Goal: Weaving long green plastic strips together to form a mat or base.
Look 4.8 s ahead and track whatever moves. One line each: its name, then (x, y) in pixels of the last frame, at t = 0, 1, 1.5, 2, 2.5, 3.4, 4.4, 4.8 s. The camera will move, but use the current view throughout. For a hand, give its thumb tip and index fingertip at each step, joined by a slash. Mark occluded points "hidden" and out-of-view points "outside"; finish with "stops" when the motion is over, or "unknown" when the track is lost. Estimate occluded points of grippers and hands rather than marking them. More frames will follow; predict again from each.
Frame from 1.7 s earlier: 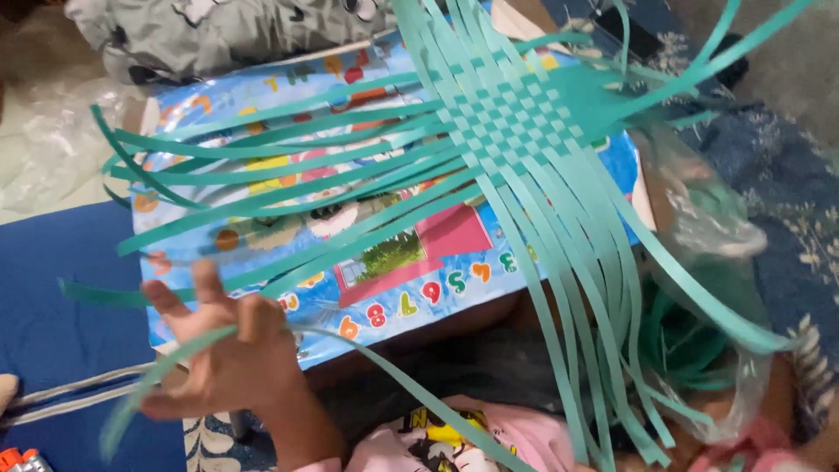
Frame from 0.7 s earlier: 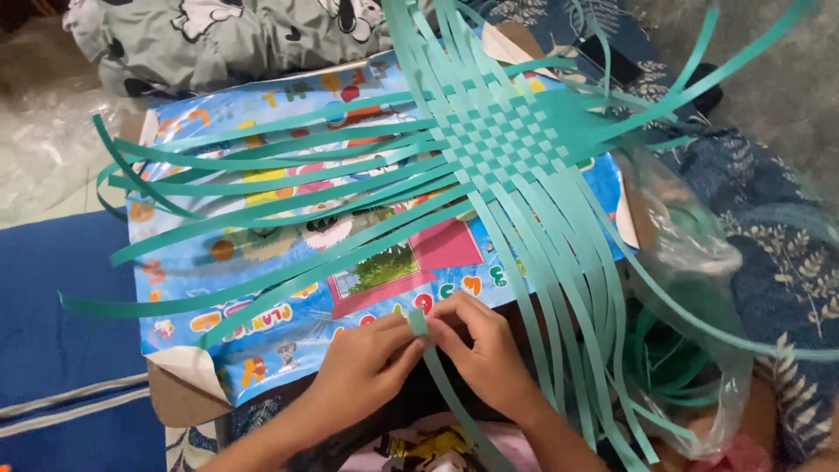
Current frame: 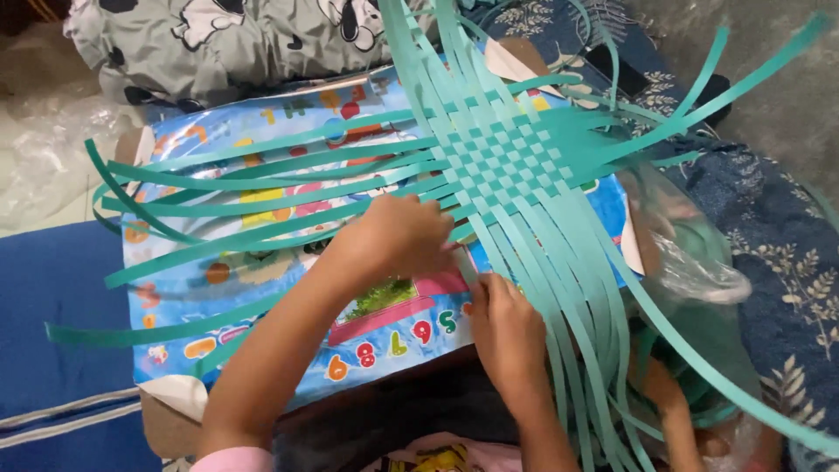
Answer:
light green plastic strip: (472, 278) (466, 261) (469, 258) (451, 258) (445, 257) stops
left hand: (444, 250)/(432, 232) (420, 239)/(412, 228) (417, 235)/(411, 220) (418, 233)/(426, 238) (372, 220)/(373, 217) (401, 204)/(408, 206) (397, 204)/(399, 218) (404, 194)/(405, 203)
right hand: (475, 296)/(478, 290) (472, 278)/(481, 271) (478, 274)/(484, 267) (453, 273)/(460, 263) (452, 275)/(450, 254) (449, 275)/(453, 257) (450, 277)/(452, 256) (447, 276)/(448, 252)

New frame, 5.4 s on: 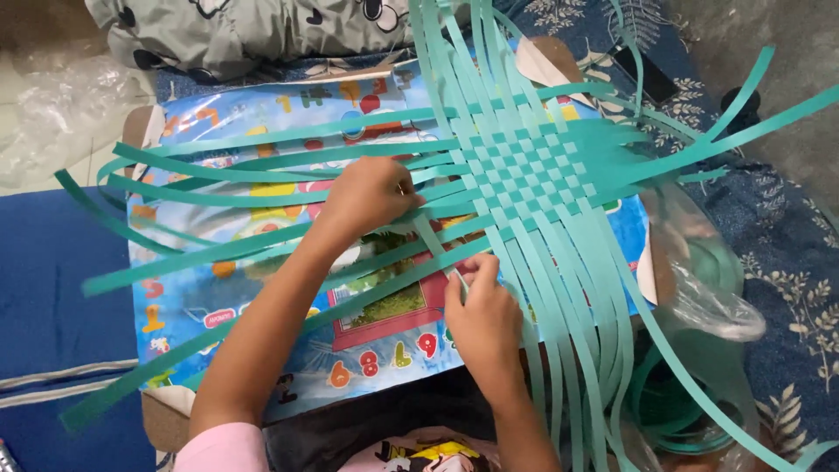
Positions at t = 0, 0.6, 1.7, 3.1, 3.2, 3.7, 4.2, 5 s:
light green plastic strip: (452, 271) (449, 254) (442, 248) (433, 240) (436, 239) (437, 259) (432, 262) (431, 262)
left hand: (412, 197)/(404, 196) (411, 194)/(395, 193) (392, 202)/(401, 177) (407, 194)/(413, 189) (405, 199)/(412, 190) (400, 177)/(402, 159) (383, 188)/(404, 160) (381, 164)/(385, 155)
right hand: (456, 279)/(464, 270) (456, 262)/(463, 267) (458, 261)/(464, 261) (452, 253)/(454, 253) (452, 251)/(455, 251) (431, 286)/(447, 262) (428, 284)/(446, 250) (425, 283)/(446, 247)

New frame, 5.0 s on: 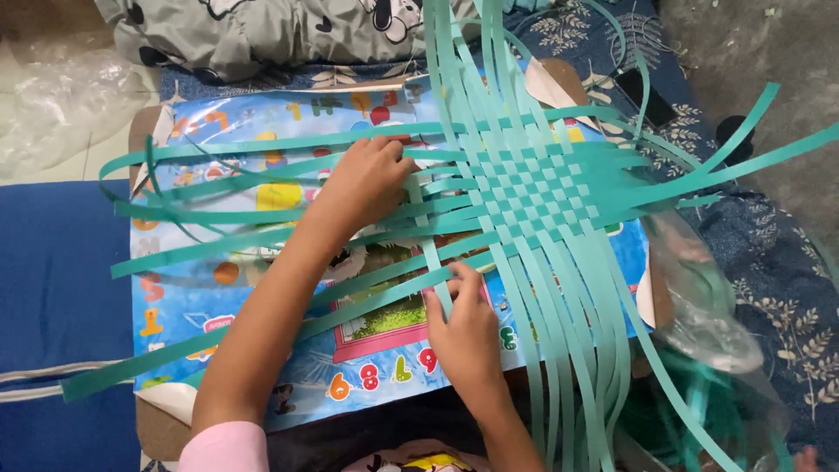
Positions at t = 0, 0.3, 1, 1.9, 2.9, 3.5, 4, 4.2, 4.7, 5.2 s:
light green plastic strip: (438, 279) (439, 280) (434, 274) (436, 272) (438, 260) (436, 254) (444, 260) (442, 253) (455, 249) (460, 259)
left hand: (395, 179)/(399, 171) (411, 169)/(409, 155) (393, 185)/(412, 181) (386, 149)/(389, 113) (372, 139)/(374, 123) (405, 138)/(391, 137) (377, 40)/(372, 42) (378, 31)/(374, 33) (408, 22)/(406, 22) (409, 37)/(411, 34)
right hand: (431, 300)/(454, 266) (431, 297)/(444, 277) (430, 289)/(446, 277) (442, 304)/(454, 283) (442, 295)/(457, 278) (448, 275)/(468, 257) (485, 342)/(502, 323) (508, 365)/(507, 373) (530, 352)/(525, 366) (543, 353)/(538, 366)

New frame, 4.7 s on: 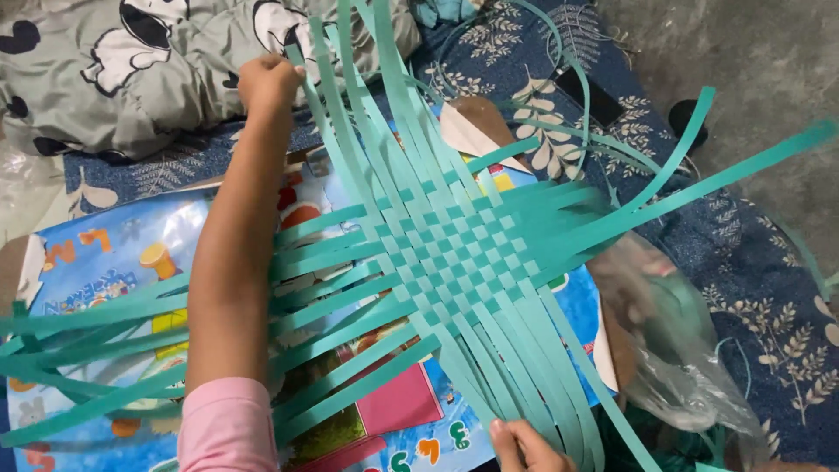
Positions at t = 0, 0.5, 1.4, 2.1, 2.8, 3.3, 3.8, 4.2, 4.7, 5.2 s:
light green plastic strip: (409, 304) (415, 318) (405, 351) (411, 344) (420, 363) stops
left hand: (298, 75)/(296, 74) (290, 105)/(295, 97) (337, 339)/(361, 323) (328, 321)/(370, 300) (345, 322)/(376, 300) (342, 322)/(374, 304) (440, 324)/(431, 257) (497, 305)/(487, 244) (518, 301)/(511, 240) (523, 302)/(517, 241)
right hand: (497, 431)/(494, 447) (507, 441)/(505, 454) (416, 442)/(417, 409) (414, 421)/(425, 399) (417, 427)/(426, 395) (414, 437)/(422, 406) outside/(464, 462) outside (787, 450)/(820, 469) (817, 406)/(810, 417)

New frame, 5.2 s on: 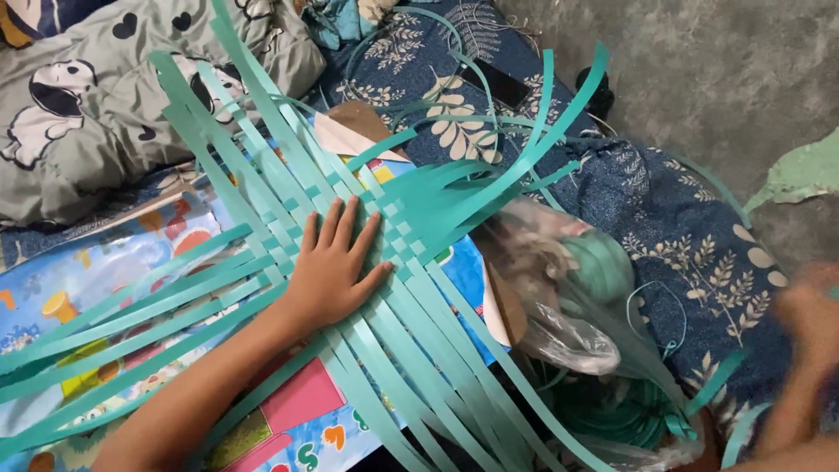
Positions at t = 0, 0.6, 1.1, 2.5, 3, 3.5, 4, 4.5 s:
curled green plastic strip: hidden hidden hidden hidden (733, 334) (663, 331) (717, 336) (760, 463)
left hand: (390, 265)/(377, 211) (387, 263)/(373, 212) (390, 263)/(376, 211) (387, 261)/(372, 208) (386, 254)/(372, 200) (381, 257)/(366, 205) (376, 259)/(363, 208) (369, 261)/(355, 211)
right hand: (767, 307)/(765, 319) (607, 242)/(600, 234) (759, 342)/(785, 314) unknown

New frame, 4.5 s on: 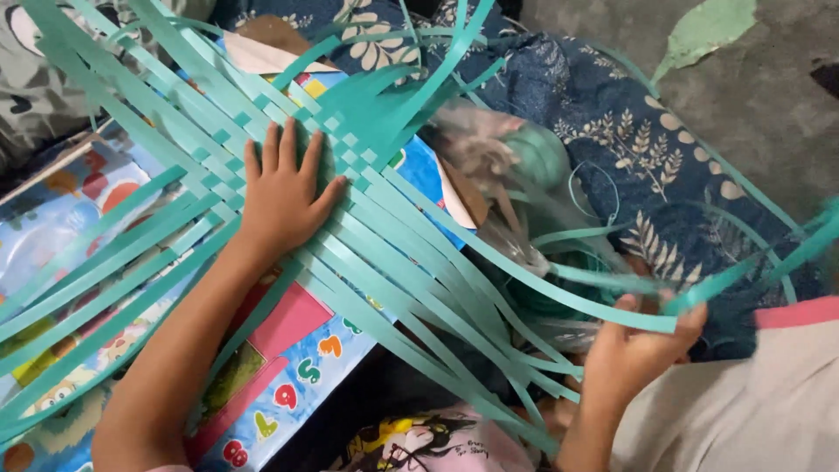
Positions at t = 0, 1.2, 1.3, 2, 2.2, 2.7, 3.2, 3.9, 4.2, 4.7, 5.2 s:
curled green plastic strip: (714, 283) (644, 246) (634, 261) (640, 253) (642, 250) (636, 246) (599, 18) hidden hidden hidden hidden
left hand: (340, 178)/(316, 130) (340, 170)/(318, 121) (341, 169)/(318, 120) (341, 165)/(318, 116) (351, 166)/(325, 121) (347, 172)/(324, 125) (340, 172)/(317, 127) (334, 180)/(312, 135) (336, 185)/(314, 137) (330, 181)/(307, 135) (337, 190)/(319, 149)
right hand: (630, 305)/(672, 297) (632, 284)/(640, 268) (645, 273)/(652, 258) unknown

